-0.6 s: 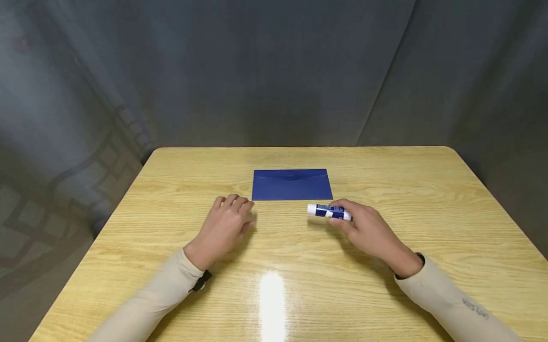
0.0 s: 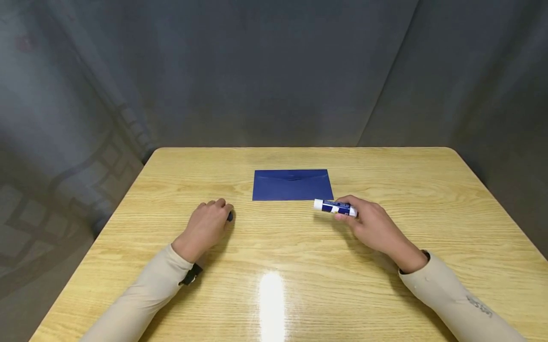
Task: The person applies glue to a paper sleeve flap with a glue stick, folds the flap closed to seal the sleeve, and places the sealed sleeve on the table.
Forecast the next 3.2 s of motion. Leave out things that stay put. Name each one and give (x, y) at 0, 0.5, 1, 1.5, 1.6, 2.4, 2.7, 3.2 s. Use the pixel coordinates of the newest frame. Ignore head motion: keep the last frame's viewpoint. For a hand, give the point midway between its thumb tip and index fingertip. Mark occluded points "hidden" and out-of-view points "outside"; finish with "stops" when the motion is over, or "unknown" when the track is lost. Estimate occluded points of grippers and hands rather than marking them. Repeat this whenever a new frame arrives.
blue and white glue stick: (336, 208) (326, 217) (309, 235) (310, 235) (310, 236) (309, 243) (307, 239) (364, 204)
dark blue glue stick cap: (230, 217) (246, 218) (279, 235) (283, 235) (285, 235) (289, 242) (286, 237) (353, 194)
left hand: (229, 217) (250, 221) (284, 240) (290, 239) (290, 239) (294, 248) (290, 243) (284, 255)
right hand: (339, 212) (329, 224) (313, 241) (313, 241) (313, 242) (310, 250) (313, 243) (371, 213)

